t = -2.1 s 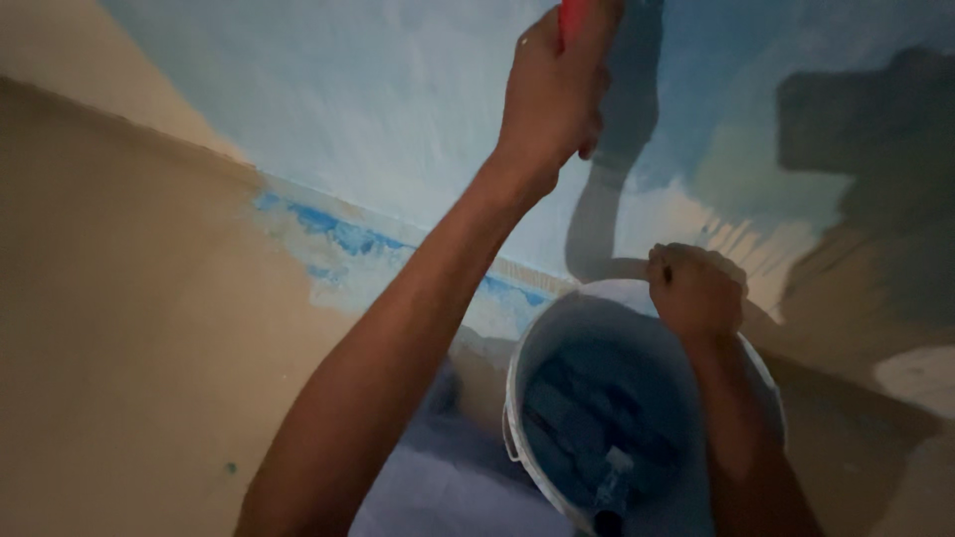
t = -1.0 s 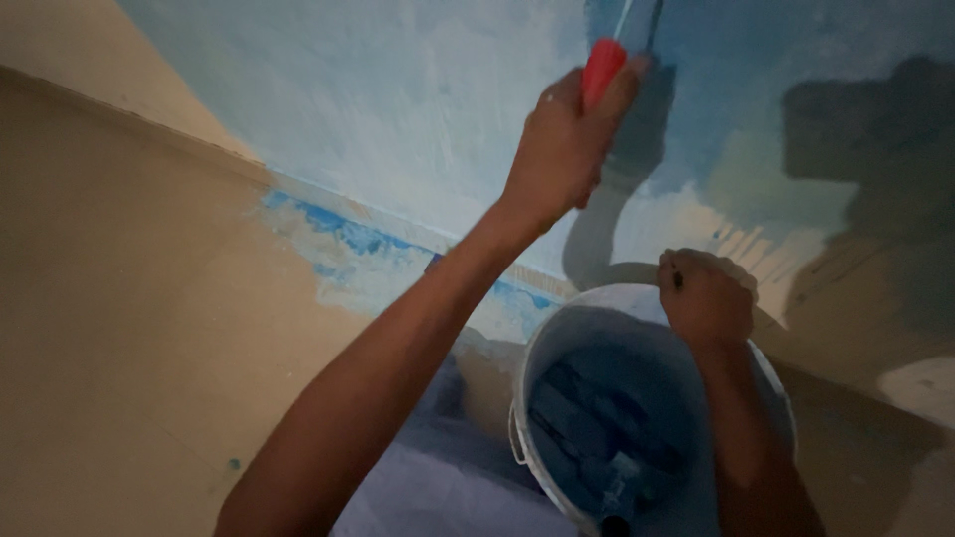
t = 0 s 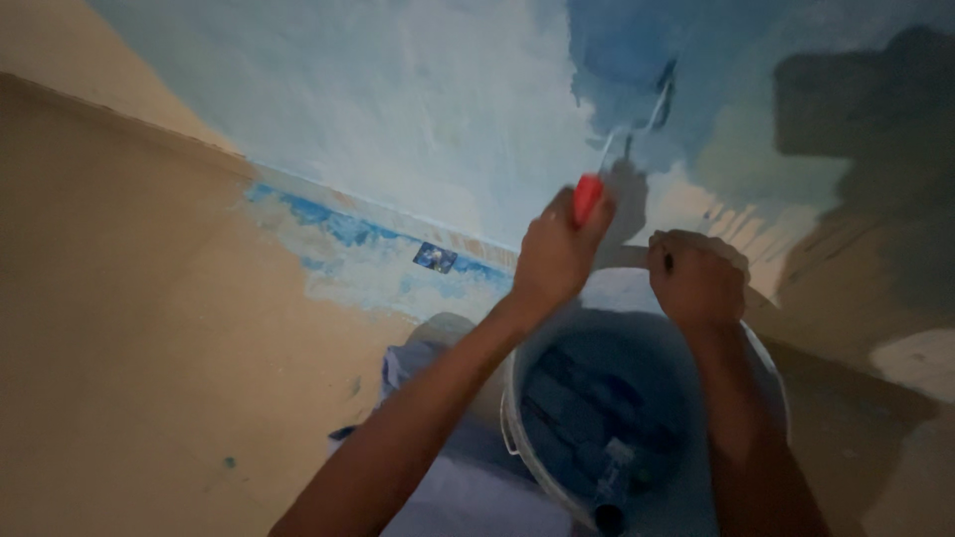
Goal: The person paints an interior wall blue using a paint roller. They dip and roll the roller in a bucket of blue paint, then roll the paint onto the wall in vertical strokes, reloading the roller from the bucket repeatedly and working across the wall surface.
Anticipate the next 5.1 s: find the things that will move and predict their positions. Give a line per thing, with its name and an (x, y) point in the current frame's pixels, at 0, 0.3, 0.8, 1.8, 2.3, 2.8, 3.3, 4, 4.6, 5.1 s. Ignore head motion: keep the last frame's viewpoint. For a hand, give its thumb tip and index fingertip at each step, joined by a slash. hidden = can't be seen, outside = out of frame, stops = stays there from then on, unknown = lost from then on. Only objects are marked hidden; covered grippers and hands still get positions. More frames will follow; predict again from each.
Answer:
small paint roller with red handle: (604, 152) (600, 165) (598, 200) (591, 177) (589, 167) (601, 127) (607, 172) (691, 116) (740, 86) (707, 132)
left hand: (611, 195)/(589, 219) (605, 210)/(581, 234) (605, 236)/(602, 267) (599, 216)/(600, 247) (602, 206)/(599, 240) (613, 168)/(609, 204) (611, 210)/(583, 214) (688, 172)/(662, 175) (732, 148)/(695, 138) (693, 182)/(655, 182)
right hand: (657, 246)/(667, 250) (655, 241)/(666, 244) (657, 246)/(668, 243) (655, 245)/(664, 257) (653, 245)/(662, 250) (652, 244)/(663, 243) (653, 249)/(665, 260) (654, 250)/(666, 251) (649, 256)/(672, 280) (652, 255)/(660, 253)

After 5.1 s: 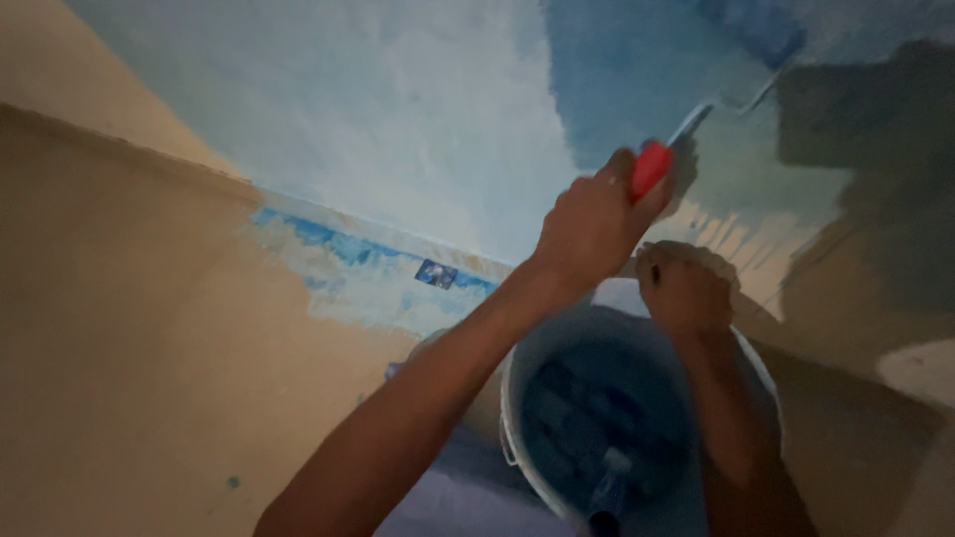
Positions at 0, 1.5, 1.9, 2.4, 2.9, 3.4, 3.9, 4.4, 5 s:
small paint roller with red handle: (680, 130) (714, 143) (756, 96) (772, 49) (690, 135) (656, 176) (650, 195) (720, 178) (651, 169)
left hand: (670, 177)/(635, 181) (701, 198)/(670, 177) (746, 157)/(716, 148) (761, 118)/(739, 129) (685, 187)/(654, 184) (638, 220)/(616, 196) (632, 237)/(605, 217) (710, 227)/(680, 219) (661, 197)/(650, 199)
right hand: (641, 257)/(650, 255) (640, 265)/(660, 276) (638, 263)/(658, 277) (632, 258)/(651, 273) (629, 261)/(651, 267) (624, 250)/(646, 283) (625, 256)/(647, 275) (638, 265)/(652, 268) (630, 255)/(646, 251)

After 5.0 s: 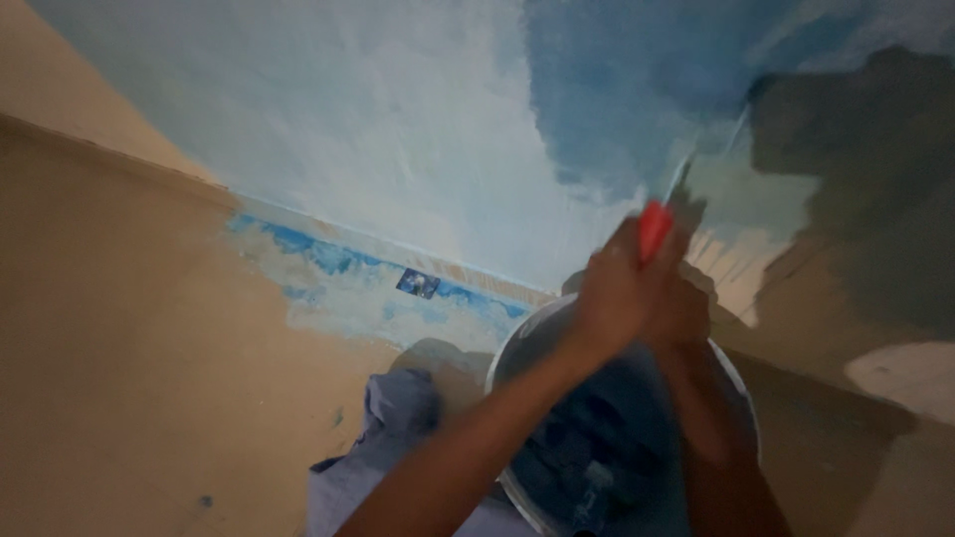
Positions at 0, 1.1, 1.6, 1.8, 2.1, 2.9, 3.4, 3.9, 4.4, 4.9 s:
small paint roller with red handle: (673, 185) (564, 392) (572, 388) (573, 385) (561, 382) (531, 207) (551, 188) (540, 148) (534, 168) (531, 209)
left hand: (687, 219)/(668, 219) (542, 426)/(539, 420) (569, 417)/(560, 415) (572, 415)/(563, 412) (551, 432)/(549, 419) (525, 241)/(508, 218) (543, 223)/(539, 217) (542, 187)/(547, 199) (533, 195)/(542, 208) (536, 228)/(542, 248)
right hand: (636, 276)/(652, 271) (611, 271)/(613, 263) (609, 268)/(611, 260) (610, 267)/(611, 260) (606, 274)/(608, 268) (602, 278)/(603, 272) (596, 276)/(598, 272) stops

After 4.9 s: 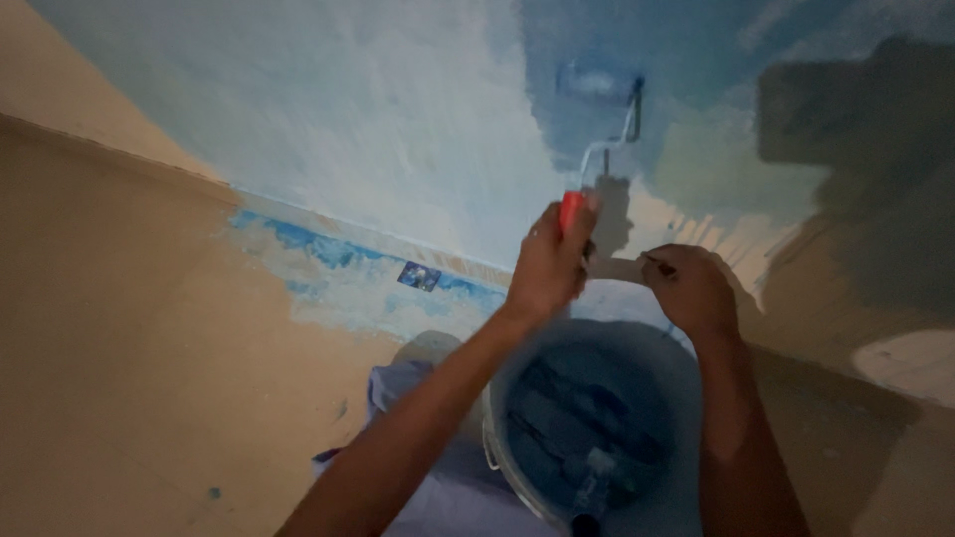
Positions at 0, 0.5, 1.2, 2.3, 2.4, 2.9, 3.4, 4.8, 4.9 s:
small paint roller with red handle: (582, 172) (569, 98) (561, 115) (597, 64) (600, 80) (619, 92) (586, 189) (649, 70) (668, 41)
left hand: (593, 198)/(594, 228) (574, 135)/(580, 180) (567, 146)/(575, 195) (601, 105)/(577, 147) (609, 117)/(589, 157) (626, 125)/(615, 170) (589, 215)/(578, 243) (656, 112)/(628, 151) (676, 91)/(640, 132)

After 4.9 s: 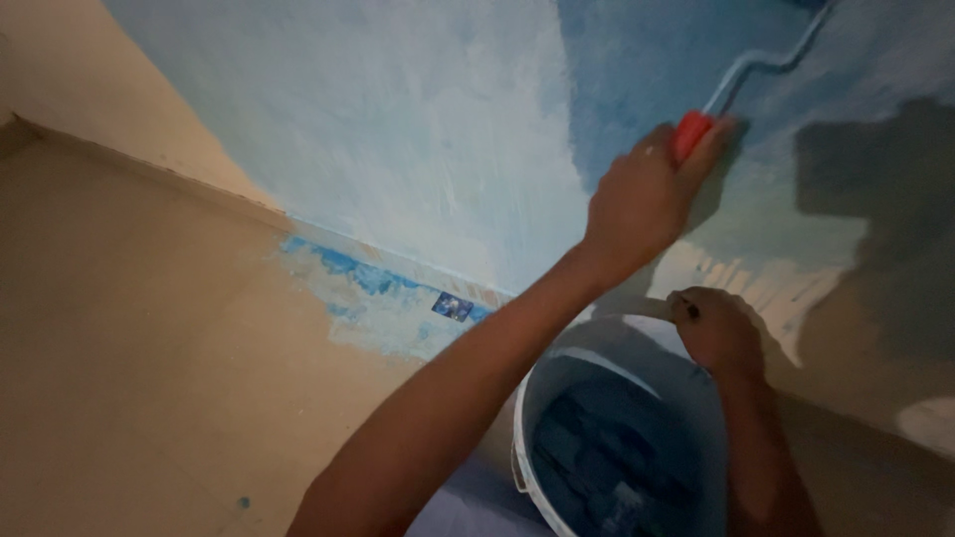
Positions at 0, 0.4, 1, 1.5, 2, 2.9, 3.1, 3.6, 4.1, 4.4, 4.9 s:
small paint roller with red handle: (715, 98) (663, 170) (619, 88) (615, 19) (632, 66) (644, 81) (589, 144) (578, 57) (560, 33) (566, 148) (588, 149)
left hand: (722, 140)/(687, 175) (660, 198)/(642, 228) (634, 109)/(635, 170) (629, 24)/(632, 96) (636, 119)/(650, 84) (641, 127)/(640, 155) (599, 164)/(583, 207) (591, 83)/(595, 142) (577, 50)/(568, 116) (575, 166)/(579, 213) (596, 170)/(591, 207)

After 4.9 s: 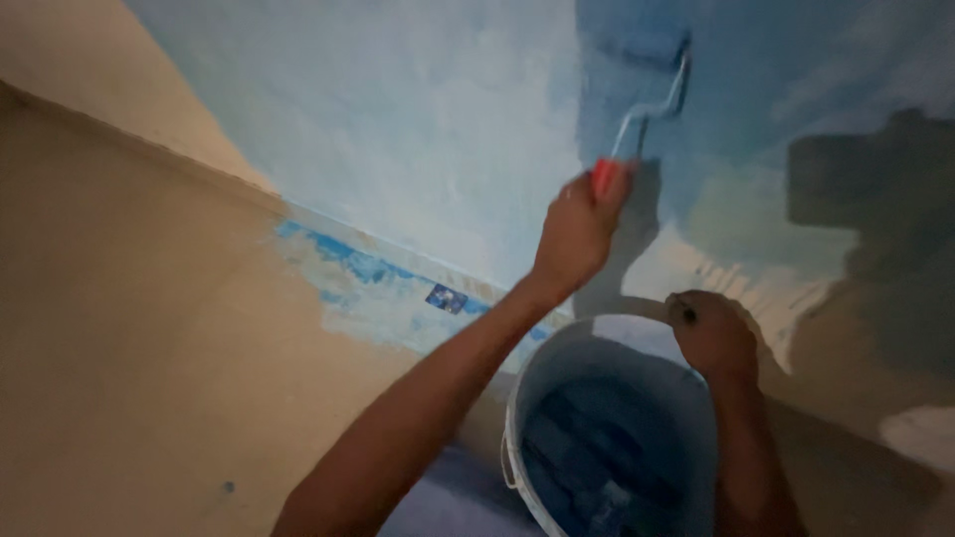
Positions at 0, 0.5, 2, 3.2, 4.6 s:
small paint roller with red handle: (618, 142) (619, 152) (627, 153) (627, 222) (646, 182)
left hand: (626, 164)/(615, 205) (620, 182)/(606, 214) (628, 182)/(634, 195) (572, 291)/(573, 272) (542, 321)/(535, 284)
right hand: (675, 302)/(683, 295) (655, 297)/(662, 305) (636, 295)/(642, 302) (609, 259)/(609, 259) (622, 210)/(634, 204)

